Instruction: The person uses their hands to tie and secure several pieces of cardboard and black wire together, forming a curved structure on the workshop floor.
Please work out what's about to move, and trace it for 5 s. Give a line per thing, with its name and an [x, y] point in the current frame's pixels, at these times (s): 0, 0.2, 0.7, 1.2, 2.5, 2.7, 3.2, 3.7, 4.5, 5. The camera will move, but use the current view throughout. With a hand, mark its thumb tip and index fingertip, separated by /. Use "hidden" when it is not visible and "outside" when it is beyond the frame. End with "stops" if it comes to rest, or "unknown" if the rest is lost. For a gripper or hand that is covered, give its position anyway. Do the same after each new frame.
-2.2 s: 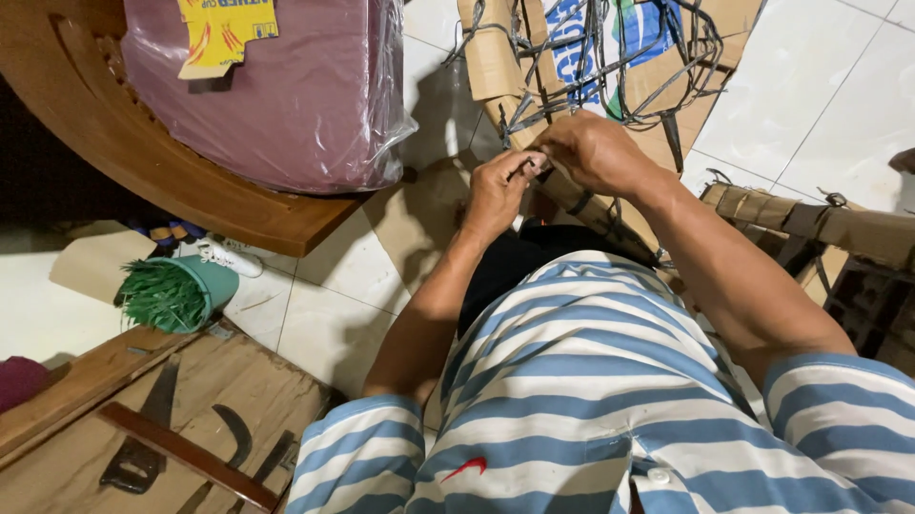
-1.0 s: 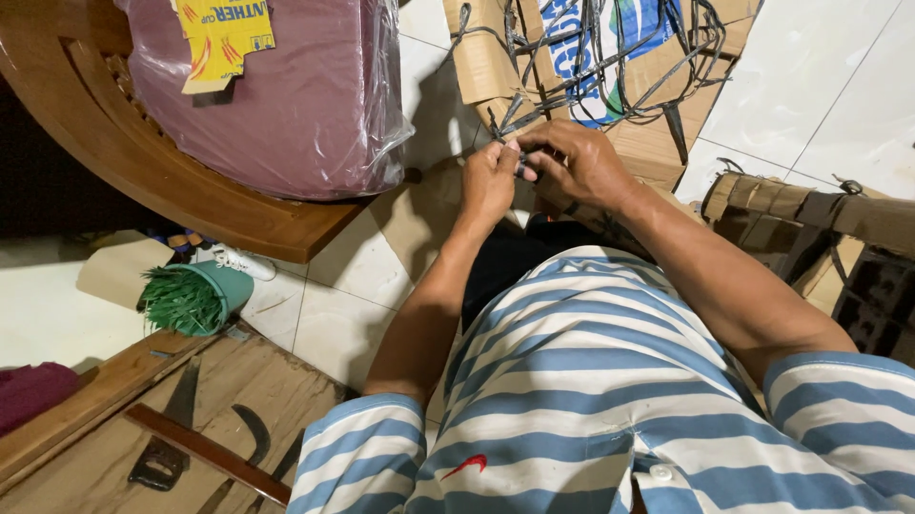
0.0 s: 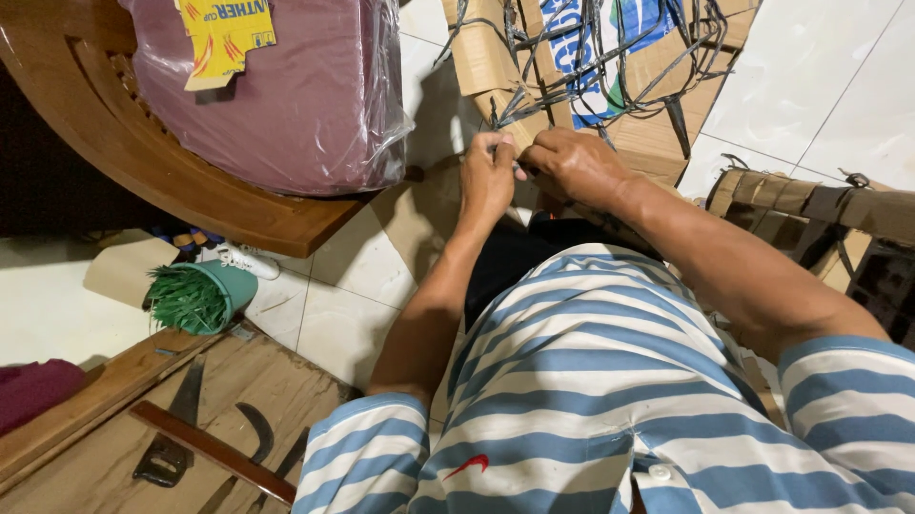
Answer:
black plastic tie strap: [516, 161] [522, 164] [531, 160] [532, 155] [552, 129] [560, 127] [560, 128] [558, 121] [552, 123] [548, 130]
left hand: [510, 140]/[512, 146] [513, 149]/[507, 138] [529, 171]/[523, 178] [516, 181]/[515, 201] [545, 124]/[544, 104] [560, 115]/[565, 114] [557, 117]/[552, 118] [563, 128]/[558, 133] [548, 125]/[546, 127] [539, 123]/[539, 115]
right hand: [531, 169]/[536, 164] [542, 170]/[545, 172] [534, 159]/[542, 156] [547, 136]/[555, 143] [559, 134]/[564, 144] [560, 133]/[566, 144] [564, 129]/[567, 140] [560, 117]/[566, 117] [561, 129]/[563, 132] [552, 143]/[549, 138]

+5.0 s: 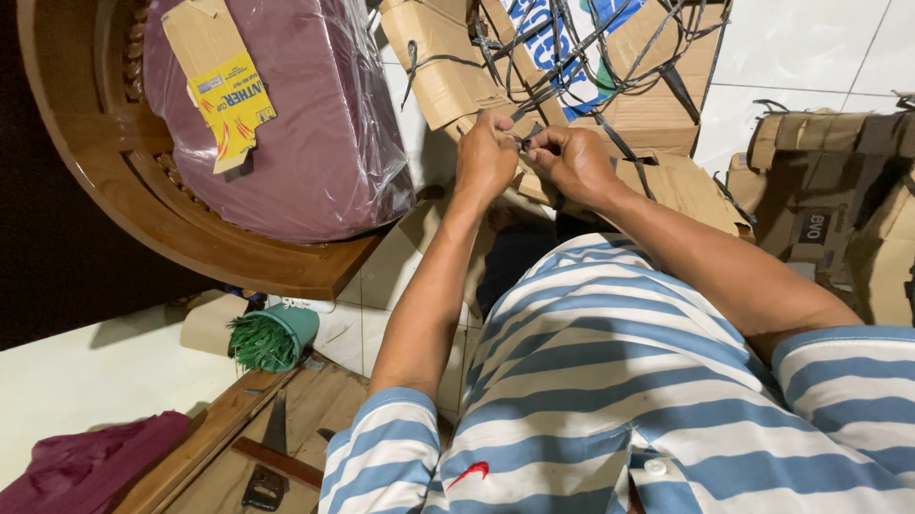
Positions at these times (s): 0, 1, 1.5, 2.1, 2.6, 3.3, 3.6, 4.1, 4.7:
left hand: [511, 139]/[511, 130] [518, 147]/[501, 122] [509, 159]/[496, 126] [505, 149]/[488, 127] [504, 146]/[489, 125] [493, 153]/[483, 131] [495, 170]/[485, 147] [482, 172]/[467, 159] [462, 111]/[425, 124]
right hand: [530, 154]/[526, 150] [522, 149]/[514, 147] [522, 141]/[524, 155] [525, 143]/[524, 151] [526, 145]/[522, 147] [523, 147]/[521, 148] [524, 145]/[525, 147] [553, 119]/[549, 124] [648, 115]/[639, 110]

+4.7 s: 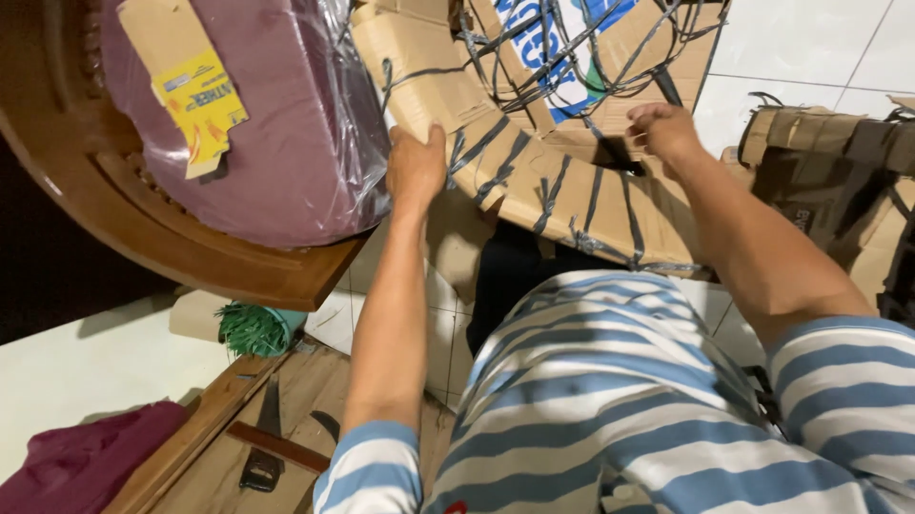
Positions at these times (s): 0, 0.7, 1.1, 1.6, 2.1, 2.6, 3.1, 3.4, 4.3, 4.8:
black plastic tie strap: hidden [568, 112] [565, 51] [472, 81] [265, 80] [340, 165] [300, 191] [286, 228] [390, 195] [484, 151]
left hand: [442, 127]/[404, 135] [454, 128]/[413, 138] [462, 125]/[393, 81] [333, 93]/[352, 94] [225, 129]/[254, 130] [283, 218]/[294, 228] [127, 260]/[151, 273] [210, 251]/[228, 253] [396, 224]/[406, 224] [444, 188]/[447, 193]
right hand: [638, 124]/[629, 118] [577, 121]/[574, 118] [584, 72]/[576, 42] [606, 89]/[595, 83] [448, 151]/[438, 109] [427, 116]/[425, 137] [521, 131]/[496, 132] [363, 234]/[384, 193] [388, 210]/[392, 210] [547, 127]/[543, 129]

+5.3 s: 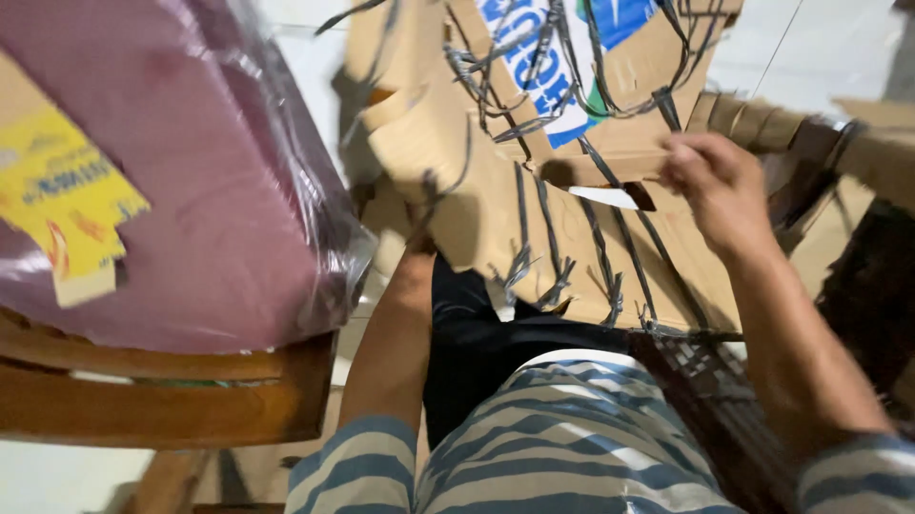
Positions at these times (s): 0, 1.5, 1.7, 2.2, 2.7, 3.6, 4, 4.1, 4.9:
black plastic tie strap: [572, 183] [494, 180] [477, 218] [501, 214] [486, 223] [481, 209] [471, 201] [470, 202] [469, 191]
left hand: [446, 171]/[441, 169] [406, 289]/[407, 305] [405, 309]/[410, 315] [485, 232]/[480, 196] [482, 221]/[496, 211] [463, 207]/[466, 204] [460, 205]/[463, 200] [460, 201]/[465, 200] [455, 189]/[458, 196]
right hand: [669, 149]/[661, 146] [593, 106]/[596, 148] [552, 159]/[546, 172] [517, 231]/[520, 225] [493, 238]/[496, 229] [530, 194]/[505, 164] [484, 196]/[491, 188] [484, 203]/[491, 198] [485, 203]/[482, 181]

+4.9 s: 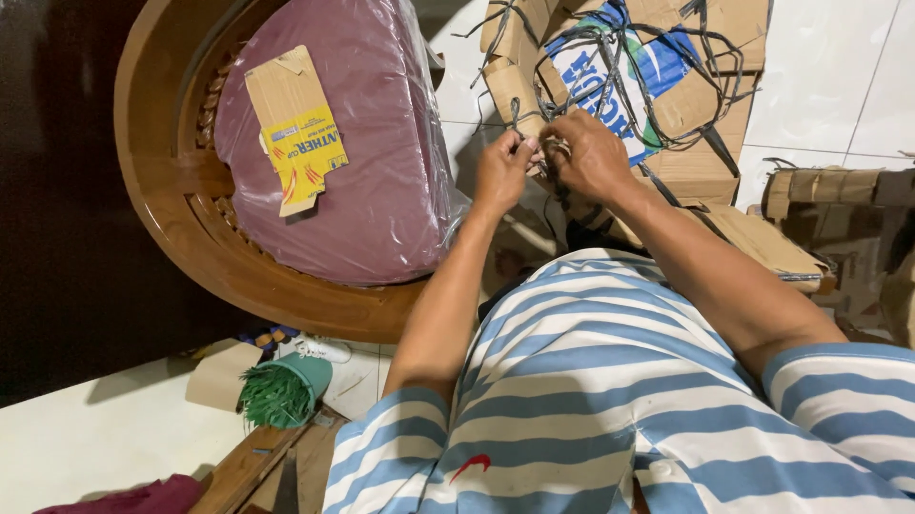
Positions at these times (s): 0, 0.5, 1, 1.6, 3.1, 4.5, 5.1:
black plastic tie strap: [540, 146] [536, 151] [531, 150] [538, 144] [534, 142] [553, 132] [546, 133]
left hand: [531, 140]/[533, 150] [527, 148]/[528, 158] [533, 153]/[525, 166] [527, 152]/[527, 147] [519, 132]/[512, 126] [552, 140]/[564, 144] [548, 134]/[547, 135]
right hand: [551, 156]/[550, 141] [559, 152]/[549, 154] [529, 143]/[541, 158] [549, 131]/[546, 134] [550, 142]/[552, 149] [556, 128]/[566, 130] [554, 141]/[550, 136]

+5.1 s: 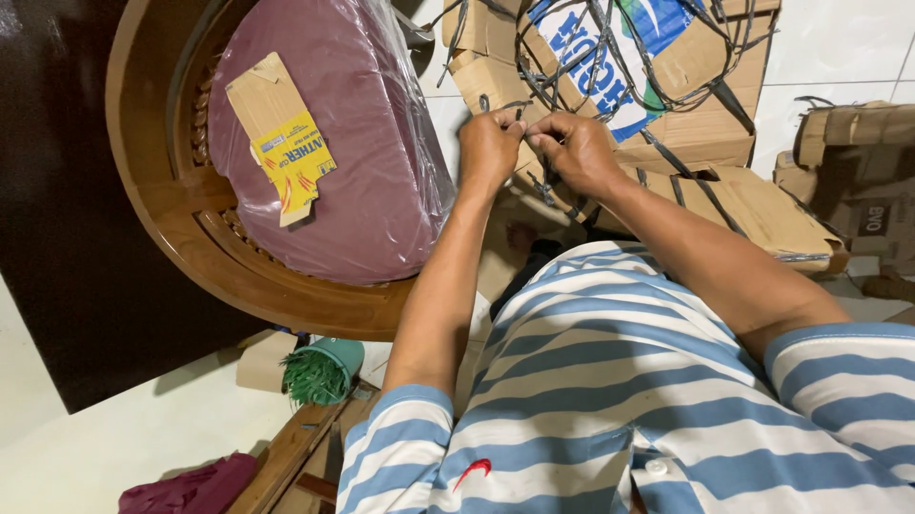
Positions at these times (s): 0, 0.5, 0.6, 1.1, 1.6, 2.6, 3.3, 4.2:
left hand: [526, 126]/[527, 126] [517, 123]/[521, 133] [518, 124]/[520, 134] [516, 119]/[515, 140] [515, 121]/[522, 130] [521, 136]/[516, 123] [525, 131]/[525, 124] [518, 142]/[510, 124]

